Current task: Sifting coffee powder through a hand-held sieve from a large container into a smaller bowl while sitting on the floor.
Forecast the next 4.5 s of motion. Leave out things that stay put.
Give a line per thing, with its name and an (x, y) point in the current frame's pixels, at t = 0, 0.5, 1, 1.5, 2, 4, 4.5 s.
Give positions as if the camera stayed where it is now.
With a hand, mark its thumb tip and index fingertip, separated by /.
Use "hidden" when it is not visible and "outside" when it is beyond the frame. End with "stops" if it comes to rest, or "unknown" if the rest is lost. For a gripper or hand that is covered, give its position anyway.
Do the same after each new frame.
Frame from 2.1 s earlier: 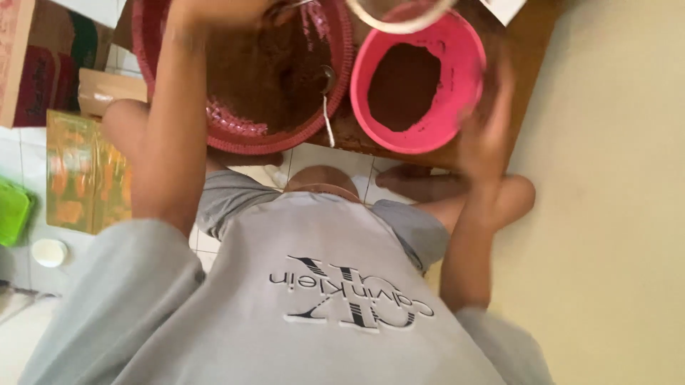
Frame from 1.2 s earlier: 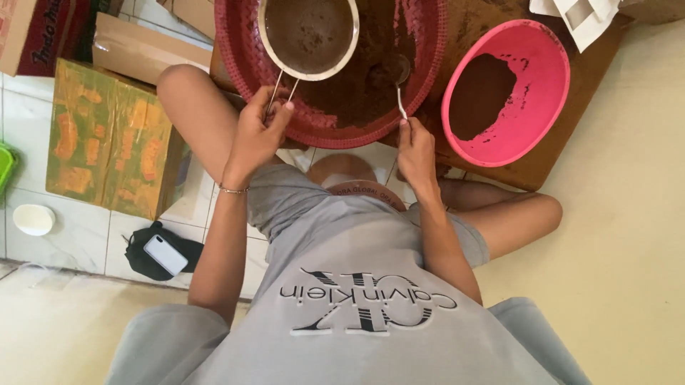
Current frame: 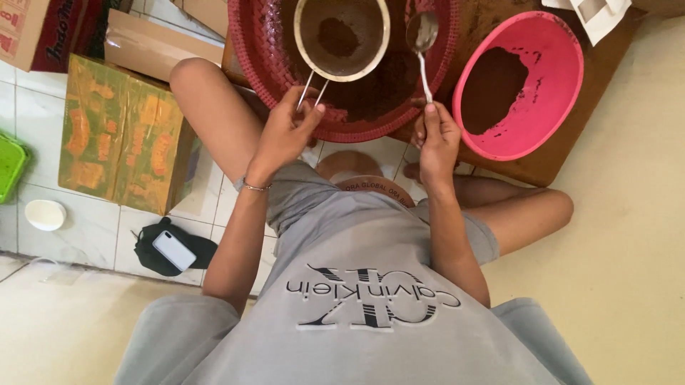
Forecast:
metal hand sieve: (341, 35) (326, 33) (326, 34) (330, 33) (329, 28) (307, 41) (319, 28)
metal spoon: (422, 59) (420, 69) (419, 77) (418, 85) hidden hidden (435, 13)
left hand: (319, 109)/(317, 95) (308, 106)/(308, 95) (308, 107)/(309, 96) (307, 110)/(308, 98) (307, 110)/(306, 96) (292, 116)/(292, 103) (301, 107)/(301, 96)
right hand: (430, 106)/(413, 102) (423, 107)/(420, 90) (435, 27)/(436, 13) (430, 126)/(430, 96) (462, 8)/outside unknown

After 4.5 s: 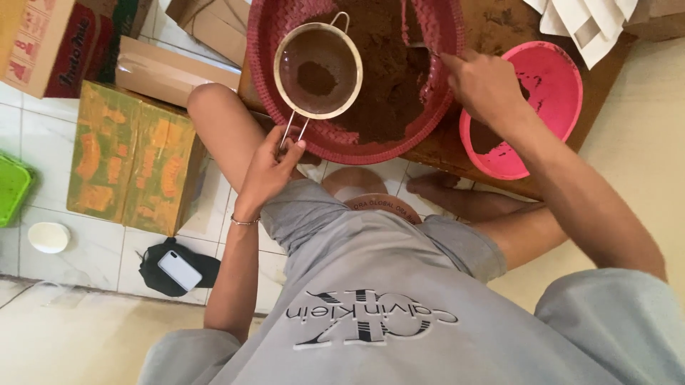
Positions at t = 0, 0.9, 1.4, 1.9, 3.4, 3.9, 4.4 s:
metal hand sieve: (318, 71) (314, 63) (329, 75) (325, 73) (293, 84) (315, 88) (314, 79)
left hand: (301, 144)/(301, 133) (300, 142)/(301, 130) (308, 148)/(308, 137) (306, 140)/(305, 128) (283, 153)/(284, 140) (300, 162)/(300, 148) (302, 158)/(304, 148)
right hand: (454, 71)/(445, 47) (445, 92)/(443, 71) (410, 29)/(403, 18) (416, 28)/(416, 27) unknown

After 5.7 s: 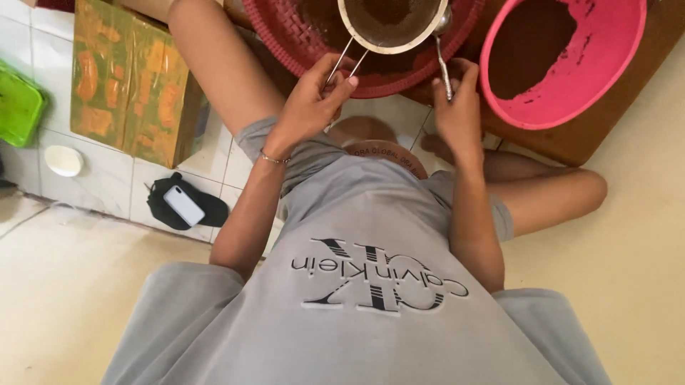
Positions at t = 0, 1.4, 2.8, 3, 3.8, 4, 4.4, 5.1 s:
metal hand sieve: (392, 13) hidden hidden (562, 28) (576, 25) (574, 33) (579, 25) (584, 21)
metal spoon: (440, 51) (511, 82) stops
right hand: (440, 83)/(454, 62) (645, 51)/(638, 30) (649, 68)/(647, 28) (653, 73)/(675, 22) (634, 62)/(669, 20) (641, 65)/(673, 18) (591, 56)/(675, 16) (647, 66)/(670, 8)

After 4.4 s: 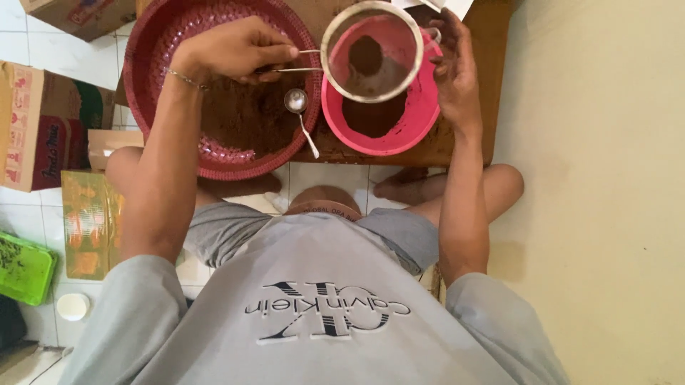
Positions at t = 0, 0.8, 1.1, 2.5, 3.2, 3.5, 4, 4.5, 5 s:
metal hand sieve: (371, 52) (372, 49) (373, 55) (395, 54) (402, 47) (405, 54) (410, 43) (406, 52) (392, 67)
left hand: (294, 56)/(274, 81) (294, 58)/(280, 82) (296, 50)/(274, 77) (313, 38)/(307, 62) (321, 24)/(316, 47) (322, 31)/(321, 50) (329, 23)/(320, 46) (328, 27)/(323, 51) (315, 58)/(308, 79)
right hand: (414, 65)/(444, 12) (433, 60)/(435, 9) (444, 56)/(442, 3) (460, 62)/(468, 9) (471, 57)/(477, 12) (471, 54)/(476, 13) (481, 66)/(488, 16) (479, 65)/(477, 16) (461, 69)/(458, 23)

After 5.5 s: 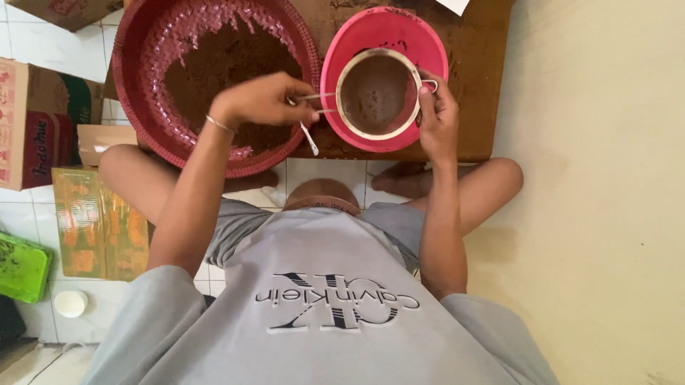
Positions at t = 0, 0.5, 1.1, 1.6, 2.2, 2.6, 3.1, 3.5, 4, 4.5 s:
metal hand sieve: (378, 94) (354, 117) (202, 118) (179, 108) (202, 113) (211, 114) (208, 113) (203, 117) (197, 100) (208, 84)
metal spoon: (305, 130) (305, 130) (305, 130) (301, 118) (314, 116) (320, 103) (320, 63) (283, 36) (272, 28) (232, 51)
left hand: (315, 118)/(319, 117) (301, 148)/(284, 134) (204, 167)/(193, 168) (202, 162)/(193, 162) (216, 167)/(205, 166) (220, 172)/(209, 167) (215, 172)/(204, 163) (211, 174)/(202, 168) (206, 160)/(194, 152) (211, 145)/(199, 136)
right hand: (423, 91)/(417, 71) (400, 102)/(387, 91) (318, 151)/(331, 134) (319, 139)/(324, 158) (315, 139)/(336, 139) (329, 128)/(335, 125) (339, 78)/(343, 68) (309, 36)/(296, 28) (296, 27)/(292, 29) (265, 67)/(257, 61)

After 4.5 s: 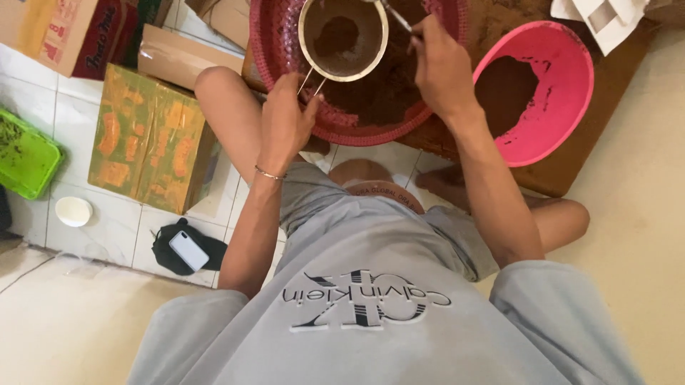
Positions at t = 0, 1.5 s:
metal spoon: (392, 13) (405, 106)
right hand: (416, 43)/(415, 34) (401, 151)/(432, 120)

